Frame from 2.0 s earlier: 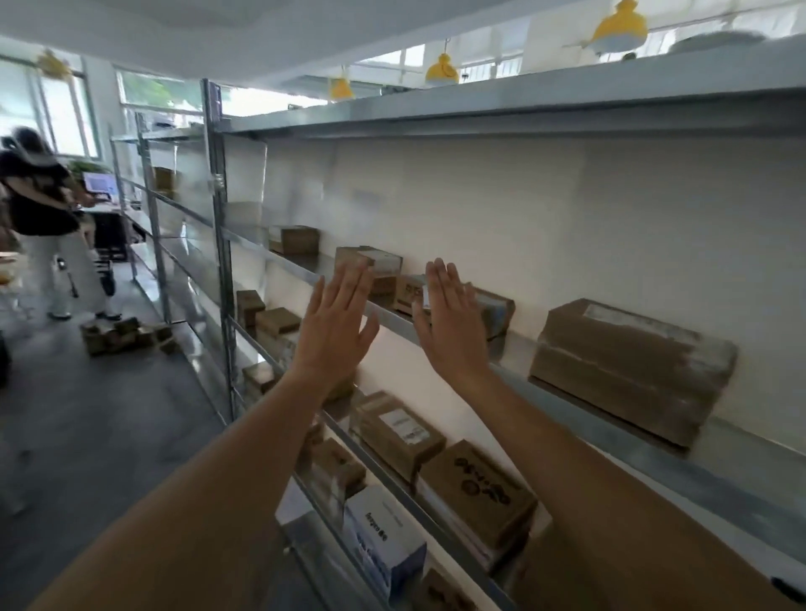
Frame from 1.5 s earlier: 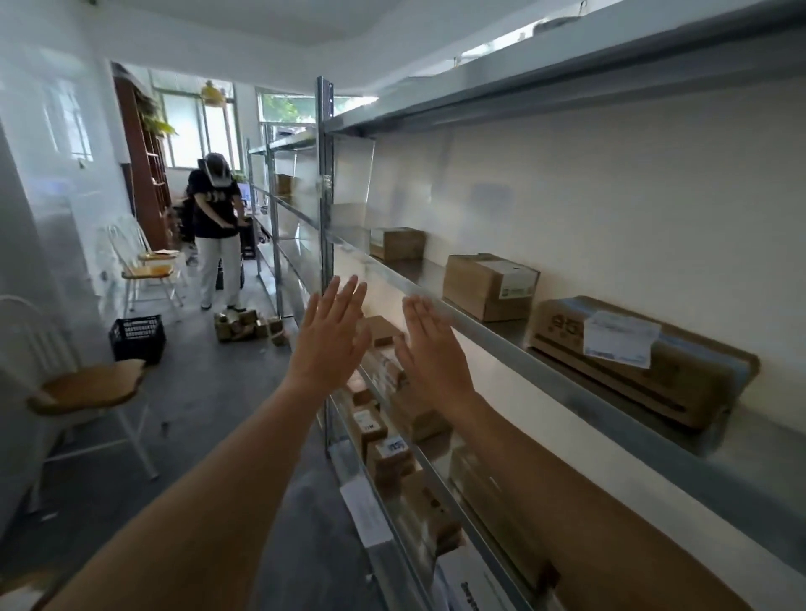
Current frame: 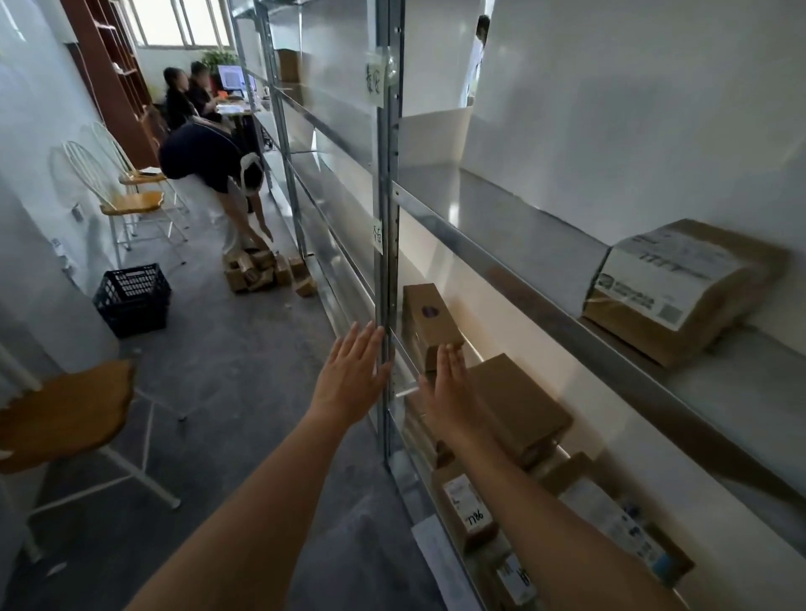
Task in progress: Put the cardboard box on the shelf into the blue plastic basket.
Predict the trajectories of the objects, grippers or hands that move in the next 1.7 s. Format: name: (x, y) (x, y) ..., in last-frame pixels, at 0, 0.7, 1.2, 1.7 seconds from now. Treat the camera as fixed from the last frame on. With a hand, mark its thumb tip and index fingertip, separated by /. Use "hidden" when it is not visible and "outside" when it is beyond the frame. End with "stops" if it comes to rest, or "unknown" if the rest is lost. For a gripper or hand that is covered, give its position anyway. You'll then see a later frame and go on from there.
long narrow cardboard box with handwritten label: (432, 325) (432, 325) (434, 328) (449, 322)
left hand: (390, 359)/(378, 321) (421, 304)/(421, 283) (426, 295)/(420, 289) (422, 263)/(429, 276)
right hand: (420, 371)/(446, 340) (414, 327)/(461, 320) (415, 333)/(468, 326) (479, 316)/(481, 339)

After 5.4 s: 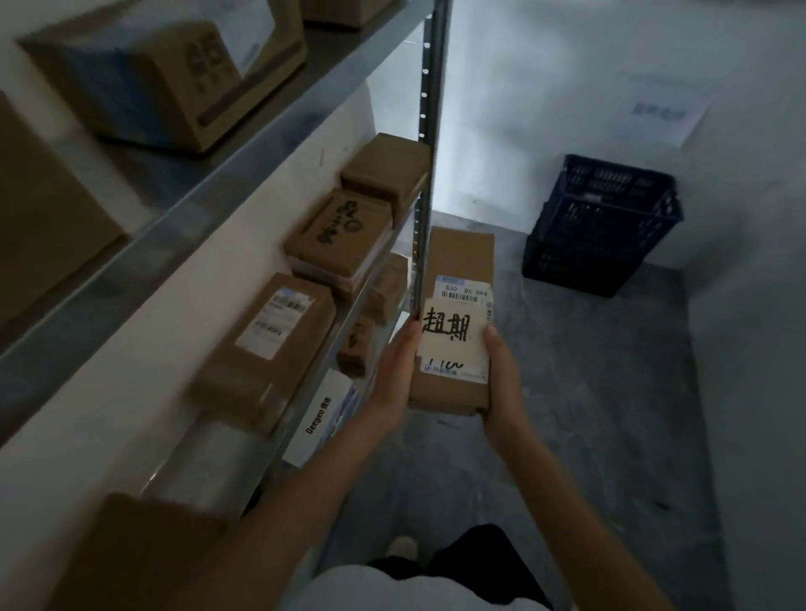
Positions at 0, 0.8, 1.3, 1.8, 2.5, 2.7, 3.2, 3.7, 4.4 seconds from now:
long narrow cardboard box with handwritten label: hidden (649, 147) (667, 102) (712, 96) (669, 135) (647, 154) (600, 200) (581, 224) (581, 222)

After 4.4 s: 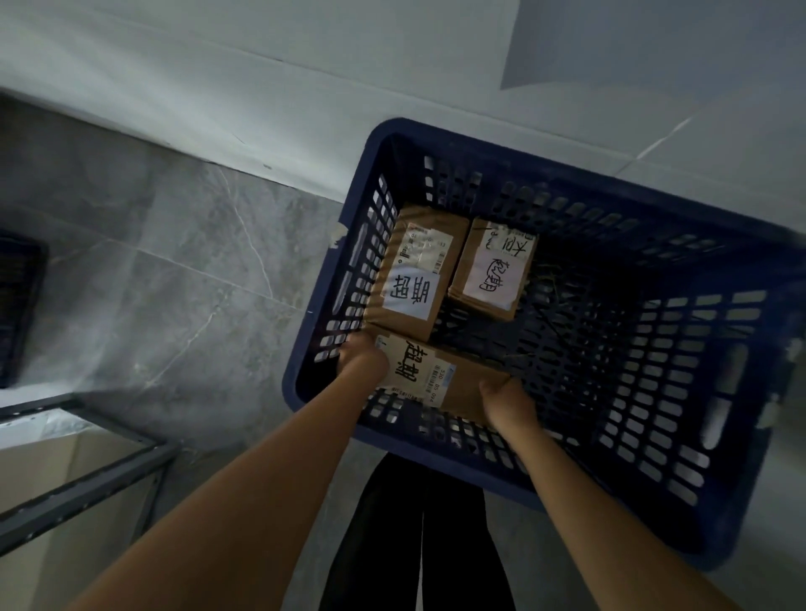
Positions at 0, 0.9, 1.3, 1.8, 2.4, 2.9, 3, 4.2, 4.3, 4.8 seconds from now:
long narrow cardboard box with handwritten label: (432, 375) (373, 508) (373, 508) hidden hidden hidden hidden hidden hidden hidden

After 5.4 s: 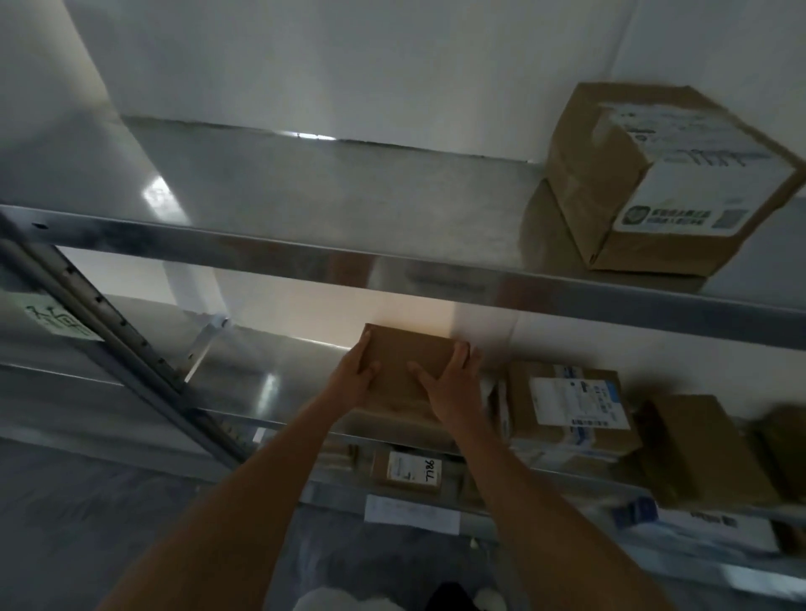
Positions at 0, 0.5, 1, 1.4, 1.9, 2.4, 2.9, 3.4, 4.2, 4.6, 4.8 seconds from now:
cardboard box with handwritten characters on white shipping label: (407, 374) (407, 386) (415, 371) (399, 380) (395, 398) (381, 390) (370, 382) stops
taped cardboard box with white and blue label: (569, 411) (569, 411) (569, 411) (569, 411) (569, 411) (569, 411) (569, 411) (562, 412) (533, 406) (510, 408) (501, 404)
left hand: (376, 363)/(365, 328) (368, 370)/(365, 340) (368, 348)/(372, 347) (337, 335)/(350, 359) (341, 386)/(335, 371) (325, 386)/(337, 403) (338, 349)/(319, 318) (536, 401)/(527, 400) (495, 409)/(495, 407) (476, 402)/(480, 407) (472, 412)/(468, 405)
right hand: (408, 364)/(455, 340) (413, 429)/(457, 366) (450, 380)/(469, 366) (409, 389)/(453, 360) (428, 350)/(455, 346) (410, 376)/(426, 374) (444, 371)/(454, 370) (618, 414)/(621, 427) (609, 429)/(584, 419) (589, 427)/(567, 426) (572, 445)/(560, 425)

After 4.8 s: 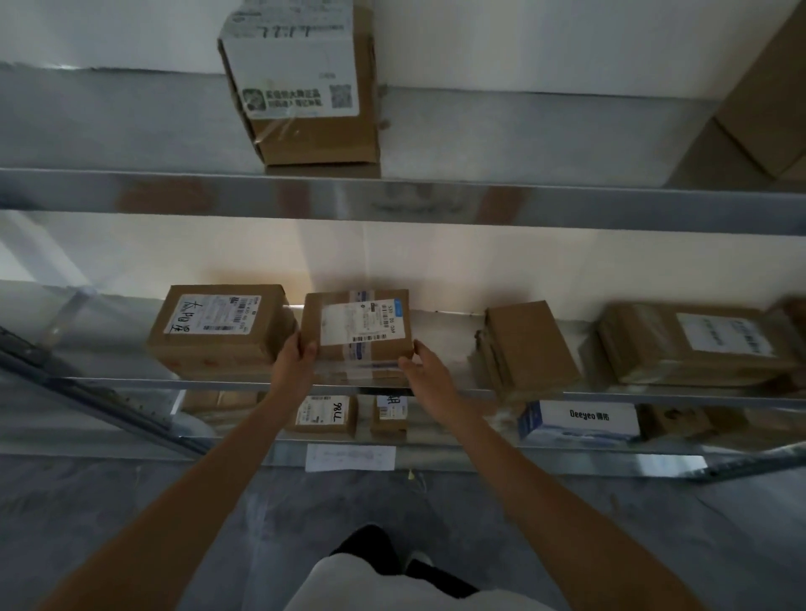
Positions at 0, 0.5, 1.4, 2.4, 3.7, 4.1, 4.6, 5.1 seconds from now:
small cardboard box marked 7786: (528, 349) (525, 346) (517, 354) (504, 350) (520, 340) stops
wide cardboard box with barcode label: (694, 345) (694, 345) (694, 345) (694, 345) (686, 346) (692, 346) (674, 337) (642, 345)
left hand: (314, 342)/(317, 337) (440, 296)/(442, 275) (469, 322)/(491, 343) (476, 340)/(476, 345) (645, 334)/(609, 335) (643, 362)/(625, 340) (627, 345)/(612, 331) (598, 351)/(595, 351)
right hand: (402, 358)/(400, 344) (500, 382)/(566, 351) (572, 346)/(563, 345) (540, 343)/(527, 352) (781, 339)/(769, 342) (790, 368)/(773, 354) (765, 350)/(755, 339) (724, 347)/(709, 340)

